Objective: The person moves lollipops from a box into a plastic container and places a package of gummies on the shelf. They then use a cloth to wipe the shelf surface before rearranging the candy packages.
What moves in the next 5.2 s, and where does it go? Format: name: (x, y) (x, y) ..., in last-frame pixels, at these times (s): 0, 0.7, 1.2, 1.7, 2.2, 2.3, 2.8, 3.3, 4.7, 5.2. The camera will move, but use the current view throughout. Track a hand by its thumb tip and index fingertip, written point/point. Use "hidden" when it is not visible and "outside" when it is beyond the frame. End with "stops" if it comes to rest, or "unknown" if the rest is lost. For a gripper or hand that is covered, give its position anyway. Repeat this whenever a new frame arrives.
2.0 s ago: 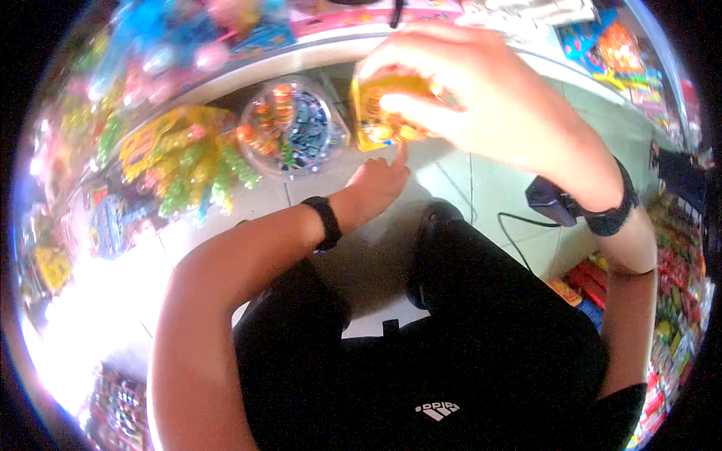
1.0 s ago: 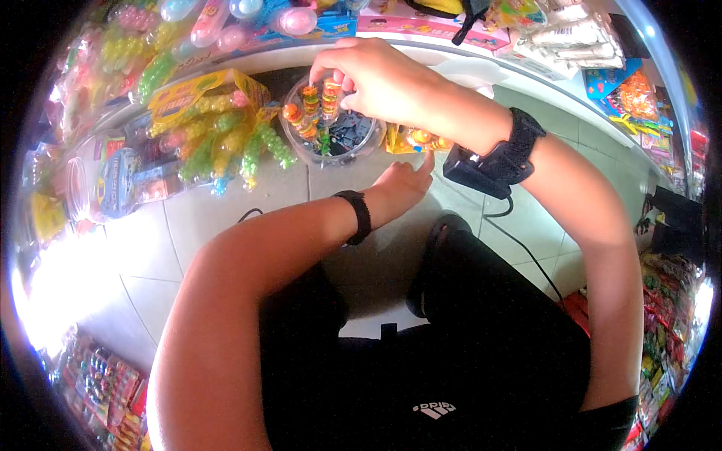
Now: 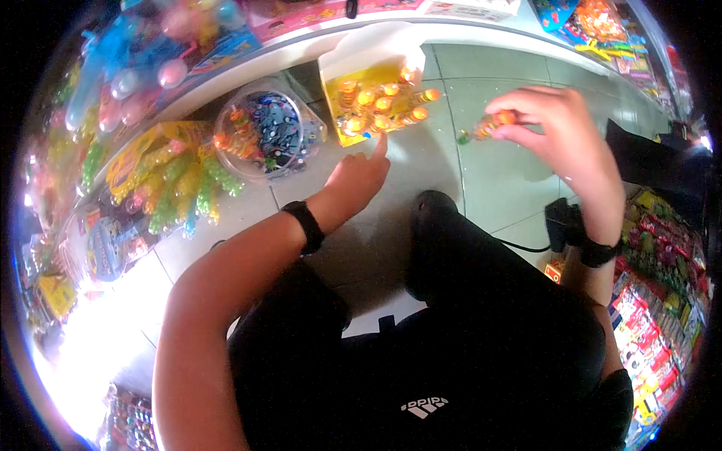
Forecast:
orange burger-shaped gummy lollipop: (494, 122) (426, 98) (427, 105) (425, 105) (424, 105) (421, 107) (436, 137) stops
left hand: (365, 175)/(371, 164) (368, 171)/(372, 160) (370, 171)/(375, 160) (371, 170)/(377, 159) (371, 171)/(378, 158) (371, 171)/(378, 159) (371, 172)/(377, 159) (458, 235)/(483, 215) (235, 142)/(208, 127) (228, 130)/(207, 114)
right hand: (495, 131)/(496, 112) (437, 104)/(443, 96) (441, 109)/(445, 101) (441, 105)/(440, 103) (437, 106)/(439, 106) (430, 108)/(430, 108) (439, 92)/(430, 69) (424, 136)/(418, 130) (237, 113)/(225, 102) (228, 146)/(242, 131)

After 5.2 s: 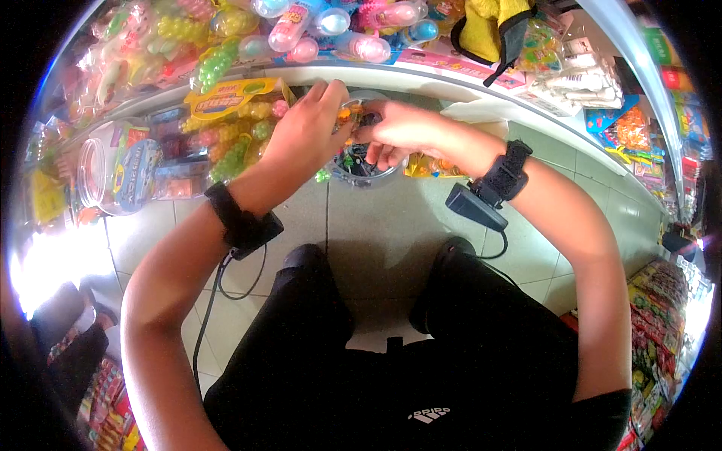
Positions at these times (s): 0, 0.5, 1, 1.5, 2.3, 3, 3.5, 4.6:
orange burger-shaped gummy lollipop: (337, 127) (336, 137) (379, 123) (519, 125) (482, 156) (471, 154) (471, 150) (474, 149)
orange burger-shaped gummy lollipop: (347, 115) (349, 131) (446, 96) (581, 154) (503, 146) (496, 141) stops
left hand: (349, 121)/(339, 97) (345, 142)/(330, 122) (367, 105)/(362, 84) (495, 119)/(512, 107) (468, 156)/(488, 144) (456, 170)/(477, 156) (457, 165)/(477, 150) (464, 163)/(480, 151)
right hand: (348, 134)/(352, 127) (349, 158)/(357, 128) (446, 123)/(444, 97) (584, 162)/(586, 149) (517, 155)/(519, 141) (511, 150)/(509, 136) stops

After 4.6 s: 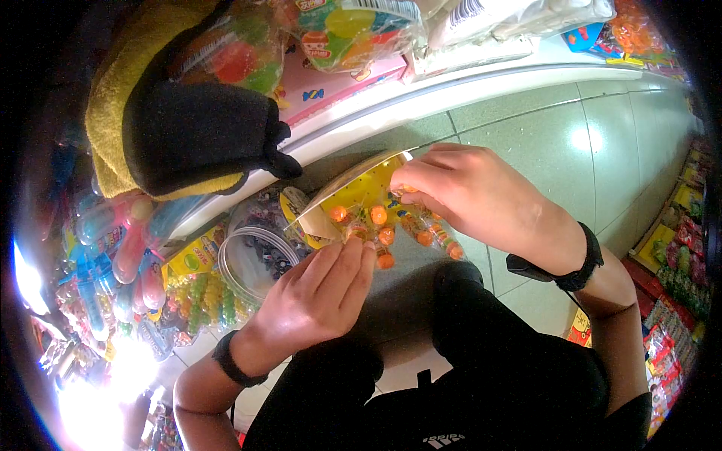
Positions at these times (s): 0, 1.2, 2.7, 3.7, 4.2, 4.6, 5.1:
orange burger-shaped gummy lollipop: (361, 237) (365, 218) hidden hidden hidden hidden hidden
left hand: (350, 270)/(364, 245) (348, 239)/(368, 210) (349, 234)/(364, 206) (408, 262)/(423, 199) (440, 240)/(434, 196) (454, 238)/(444, 201) (410, 255)/(423, 197)
right hand: (431, 197)/(420, 183) (414, 182)/(407, 175) (412, 197)/(409, 183) (439, 216)/(438, 200) (494, 261)/(488, 244) (474, 276)/(472, 255) (430, 265)/(446, 212)

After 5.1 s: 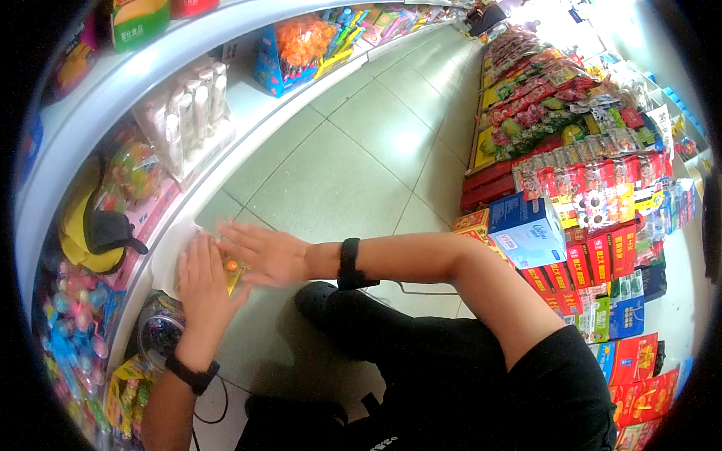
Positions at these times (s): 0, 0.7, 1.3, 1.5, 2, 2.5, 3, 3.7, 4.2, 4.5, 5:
orange burger-shaped gummy lollipop: (257, 264) (257, 264) (257, 264) (257, 264) (225, 248) (242, 253) (257, 257) (260, 261) (217, 246) (212, 244) (209, 243)
left hand: (237, 282)/(211, 237) (221, 285)/(192, 239) (219, 296)/(193, 248) (216, 301)/(190, 255) (220, 296)/(196, 251) (223, 296)/(196, 251) (253, 374)/(243, 365) (264, 380)/(256, 380) (266, 383)/(258, 384) (266, 378)/(258, 376) (262, 377)/(252, 374)
right hand: (245, 275)/(220, 234) (230, 278)/(202, 244) (232, 248)/(217, 218) (255, 250)/(234, 219) (235, 256)/(216, 230) (225, 264)/(216, 259) (243, 240)/(230, 228) (265, 268)/(247, 249) (224, 251)/(229, 240) (228, 266)/(234, 255) (255, 257)/(255, 248)

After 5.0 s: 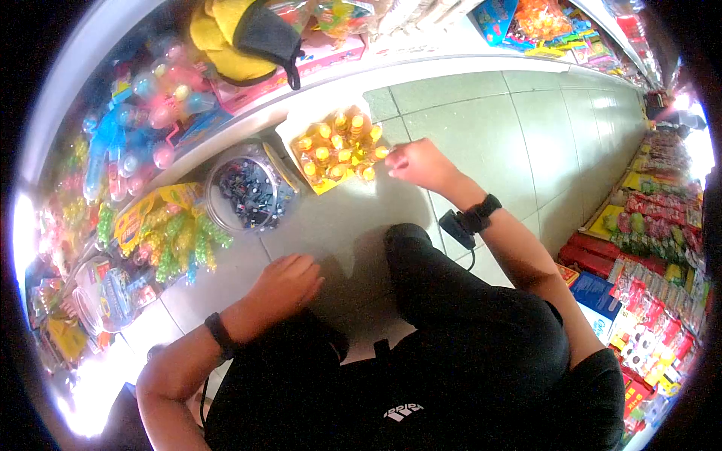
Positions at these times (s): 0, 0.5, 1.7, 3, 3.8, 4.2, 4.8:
yellow lollipop display box: (331, 144) (331, 144) (378, 198) (392, 195) (445, 152) (523, 89) (490, 26)
left hand: (318, 281)/(310, 273) (318, 281)/(310, 273) (352, 188)/(371, 182) (346, 171)/(384, 177) (335, 205)/(345, 217) (347, 223)/(353, 226) (358, 235)/(361, 237)
right hand: (391, 167)/(396, 160) (392, 136)/(400, 115) (428, 212)/(430, 207) (421, 220)/(426, 209) (461, 185)/(462, 173) (516, 143)/(523, 109) (507, 68)/(515, 36)

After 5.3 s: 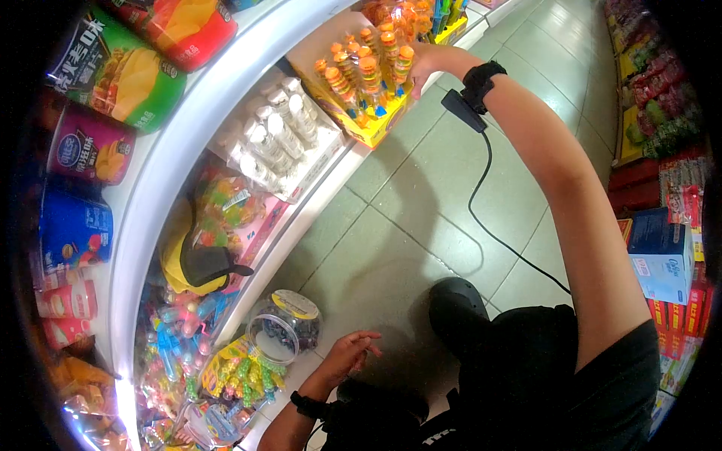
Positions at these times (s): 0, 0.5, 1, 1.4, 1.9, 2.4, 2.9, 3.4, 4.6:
yellow lollipop display box: (359, 81) (340, 81) (341, 79) (342, 81) (343, 84) (345, 83) (341, 85) (340, 88) (246, 233)
left hand: (368, 335)/(378, 334) (373, 337)/(383, 336) (376, 334)/(385, 333) (378, 336)/(386, 335) (382, 337)/(390, 336) (385, 336)/(393, 334) (389, 344)/(395, 344) (384, 342)/(392, 340) (349, 392)/(342, 387)
right hand: (412, 95)/(396, 72) (387, 79)/(393, 71) (385, 79)/(387, 72) (410, 92)/(407, 84) (385, 131)/(363, 109) (385, 127)/(359, 106) (383, 126)/(361, 104) (386, 124)/(360, 104) (301, 346)/(277, 353)

